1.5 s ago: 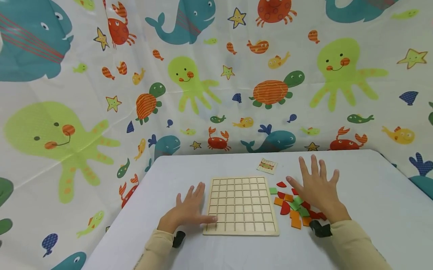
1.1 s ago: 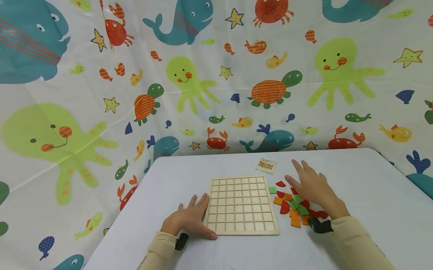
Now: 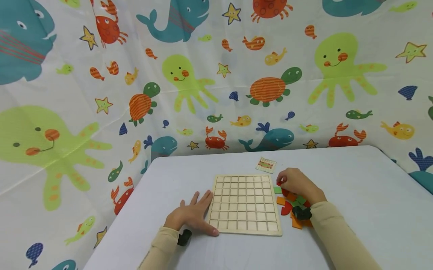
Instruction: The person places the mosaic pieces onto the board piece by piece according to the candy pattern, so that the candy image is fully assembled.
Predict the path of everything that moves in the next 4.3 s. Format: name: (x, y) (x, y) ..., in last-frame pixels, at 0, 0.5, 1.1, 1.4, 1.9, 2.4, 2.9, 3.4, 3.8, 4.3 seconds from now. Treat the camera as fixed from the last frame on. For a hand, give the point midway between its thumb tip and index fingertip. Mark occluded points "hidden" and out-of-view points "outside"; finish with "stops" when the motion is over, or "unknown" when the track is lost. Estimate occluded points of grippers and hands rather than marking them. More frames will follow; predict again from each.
red quarter-circle mosaic piece: (280, 182) (277, 179) (278, 175) (269, 171) (254, 169) (236, 169) (220, 179) (215, 189) stops
right hand: (276, 187) (276, 184) (278, 176) (268, 173) (253, 169) (235, 171) (219, 180) (214, 190) stops

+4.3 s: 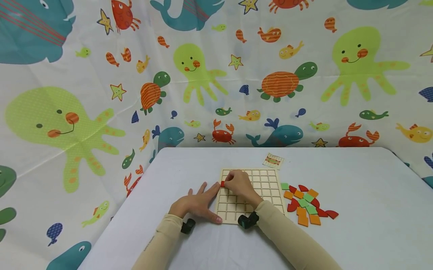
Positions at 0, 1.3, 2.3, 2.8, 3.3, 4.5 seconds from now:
orange square mosaic piece: (313, 193) (313, 193) (313, 193) (313, 193) (313, 191) (309, 167)
right hand: (223, 185) (251, 163) (284, 178) (311, 189) (310, 193) (307, 164)

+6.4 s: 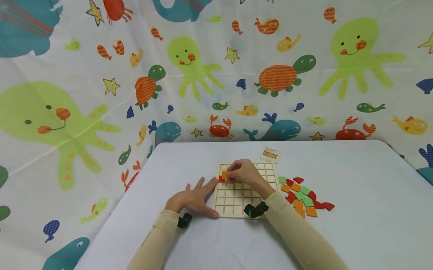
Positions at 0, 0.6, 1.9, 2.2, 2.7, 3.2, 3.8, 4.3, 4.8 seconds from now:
orange square mosaic piece: (225, 175) (222, 183) (219, 186) stops
right hand: (223, 174) (220, 181) (219, 186) (219, 186) (233, 173) (264, 160) (289, 173) (294, 185) (298, 180)

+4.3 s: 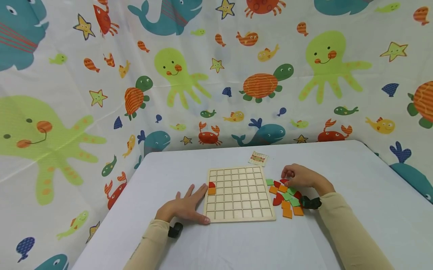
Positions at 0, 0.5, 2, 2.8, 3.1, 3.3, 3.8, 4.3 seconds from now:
red quarter-circle mosaic piece: (284, 181) (288, 175) (273, 164) (256, 167) (245, 171) (236, 175) (217, 185) (211, 194)
right hand: (281, 184) (285, 179) (271, 162) (256, 165) (244, 169) (236, 172) (217, 183) (209, 191)

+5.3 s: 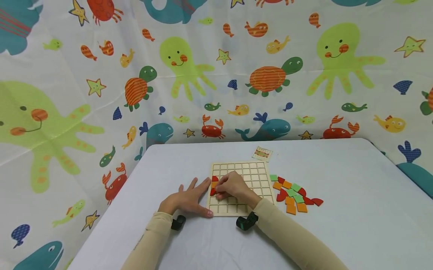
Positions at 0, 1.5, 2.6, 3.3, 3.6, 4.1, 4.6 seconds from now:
red quarter-circle mosaic piece: (281, 180) (281, 180) (281, 180) (282, 174) (284, 170) (296, 164) (300, 165)
right hand: (211, 190) (224, 173) (275, 162) (276, 174) (278, 174) (289, 171) (295, 170)

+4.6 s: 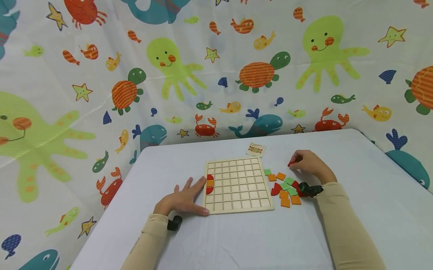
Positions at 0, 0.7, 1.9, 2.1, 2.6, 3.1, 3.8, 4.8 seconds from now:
red quarter-circle mosaic piece: (292, 160) (287, 148) (224, 159) (221, 164) (220, 174) stops
right hand: (288, 165) (284, 144) (223, 156) (219, 162) (216, 173) (215, 175) (217, 175) (240, 151)

